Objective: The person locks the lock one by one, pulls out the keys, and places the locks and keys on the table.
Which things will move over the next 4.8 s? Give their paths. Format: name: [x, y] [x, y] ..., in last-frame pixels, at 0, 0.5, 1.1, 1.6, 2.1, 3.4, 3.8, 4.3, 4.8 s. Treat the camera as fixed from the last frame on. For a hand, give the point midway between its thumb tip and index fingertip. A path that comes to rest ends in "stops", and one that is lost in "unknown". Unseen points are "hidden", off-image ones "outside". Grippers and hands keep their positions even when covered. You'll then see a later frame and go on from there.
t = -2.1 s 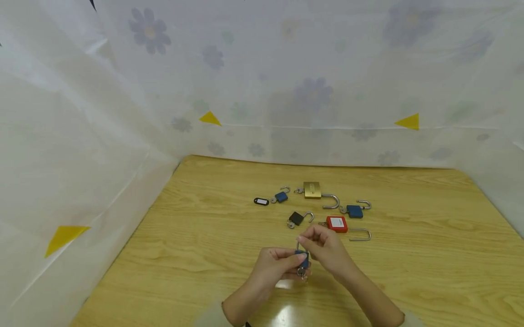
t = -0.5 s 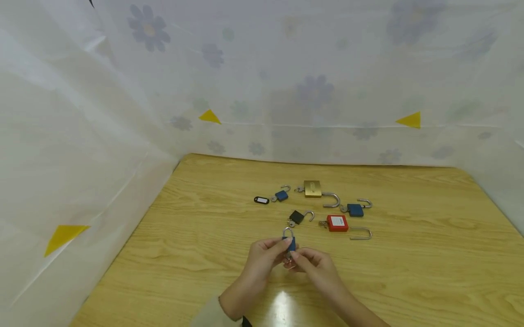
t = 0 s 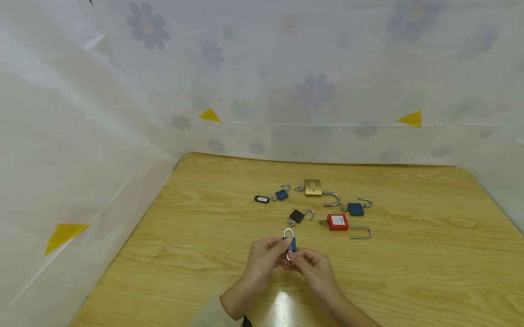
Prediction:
small blue padlock: [290, 243] [284, 237] [259, 231] [257, 233] [257, 235] [265, 254] [265, 255] [266, 254] hidden
small silver key with ring: [290, 258] [287, 261] [267, 270] [265, 272] hidden [264, 272] stops
left hand: [294, 239] [290, 238] [265, 228] [262, 230] [262, 234] [265, 251] [264, 251] [285, 212] [295, 212]
right hand: [290, 257] [291, 262] [271, 271] [272, 272] unknown

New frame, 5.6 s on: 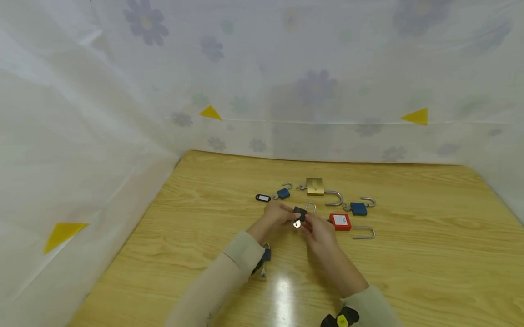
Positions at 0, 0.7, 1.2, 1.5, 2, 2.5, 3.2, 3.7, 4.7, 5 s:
black padlock: hidden [304, 236] [303, 239] [309, 249] [311, 252] [312, 256] [310, 255] [309, 257] [301, 243] [300, 241]
silver key with ring: hidden [306, 250] [305, 253] [309, 264] [311, 268] [312, 272] [308, 272] [307, 273] [302, 259] [302, 256]

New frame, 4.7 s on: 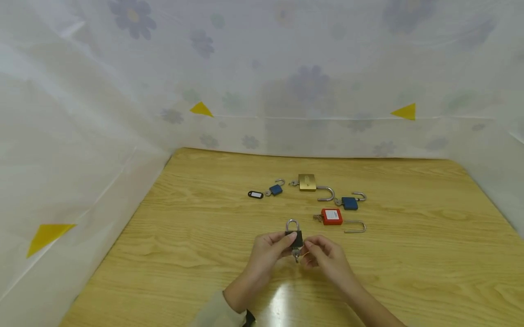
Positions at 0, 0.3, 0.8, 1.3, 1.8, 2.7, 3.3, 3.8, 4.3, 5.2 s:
black padlock: [294, 239] [293, 237] [296, 237] [297, 239] [292, 233] [279, 232] [281, 236] [290, 240] [295, 245] [294, 249]
silver key with ring: [296, 254] [295, 251] [295, 256] [296, 256] [293, 256] [291, 270] stops
left hand: [298, 234] [297, 232] [299, 234] [299, 234] [295, 228] [283, 228] [285, 232] [295, 238] [296, 244] [295, 247]
right hand: [308, 241] [303, 246] [297, 253] [298, 256] [296, 258] [300, 272] [301, 268] [300, 235] [302, 243] [300, 248]

